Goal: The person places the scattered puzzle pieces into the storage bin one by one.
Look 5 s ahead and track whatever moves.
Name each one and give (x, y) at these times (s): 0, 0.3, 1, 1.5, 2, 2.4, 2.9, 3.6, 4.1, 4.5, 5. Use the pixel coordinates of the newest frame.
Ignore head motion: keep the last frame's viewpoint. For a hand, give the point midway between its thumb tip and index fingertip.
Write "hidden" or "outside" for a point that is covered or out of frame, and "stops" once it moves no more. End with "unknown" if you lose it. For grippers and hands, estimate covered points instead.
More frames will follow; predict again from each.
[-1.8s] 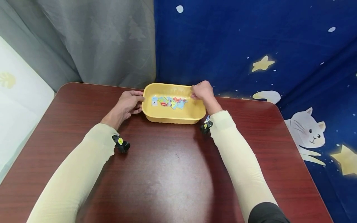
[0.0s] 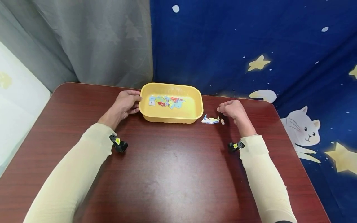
large white and yellow puzzle piece: (210, 120) (210, 120) (209, 120) (209, 120) (215, 117) (216, 114) (218, 109) (216, 106) (211, 102) (207, 98) (202, 99)
right hand: (216, 108) (214, 113) (213, 119) (213, 121) (215, 121) (215, 114) (216, 108) (214, 100) (210, 96) (203, 92) (197, 92)

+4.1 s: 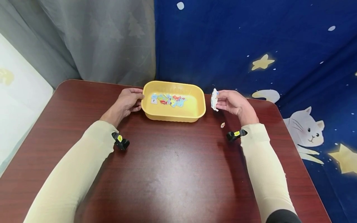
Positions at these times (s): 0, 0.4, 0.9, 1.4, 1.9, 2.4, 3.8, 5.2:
large white and yellow puzzle piece: (214, 100) (210, 97) (205, 98) (196, 98) (183, 95) (173, 97) (161, 106) (160, 107)
right hand: (213, 95) (205, 91) (199, 91) (195, 91) (188, 93) (178, 95) (166, 102) (164, 102)

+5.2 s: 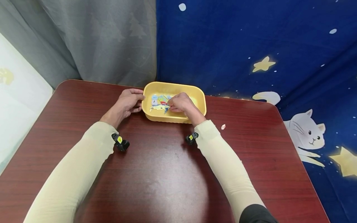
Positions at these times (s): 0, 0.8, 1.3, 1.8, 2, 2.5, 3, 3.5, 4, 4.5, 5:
right hand: (164, 103) (162, 103) (160, 104) (157, 104) (157, 104) (165, 95) (183, 85) (204, 86) (215, 99) (222, 112) (222, 122)

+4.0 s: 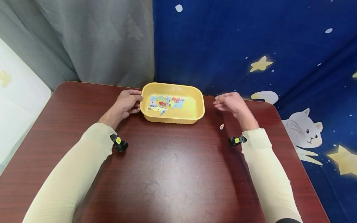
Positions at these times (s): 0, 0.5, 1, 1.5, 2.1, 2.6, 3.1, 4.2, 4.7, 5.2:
tiny oval puzzle piece: (221, 126) (221, 126) (221, 126) (221, 127) (221, 126) (223, 127) (222, 115) (205, 100) (193, 99) (179, 102)
right hand: (213, 99) (220, 112) (220, 121) (219, 126) (219, 126) (219, 125) (219, 112) (202, 96) (189, 96) (176, 100)

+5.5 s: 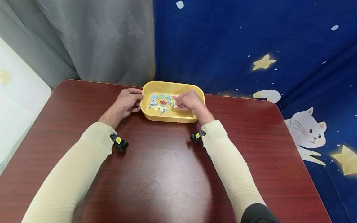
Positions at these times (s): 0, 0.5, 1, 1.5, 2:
tiny oval puzzle piece: (175, 105) (172, 109) stops
right hand: (172, 102) (168, 107) stops

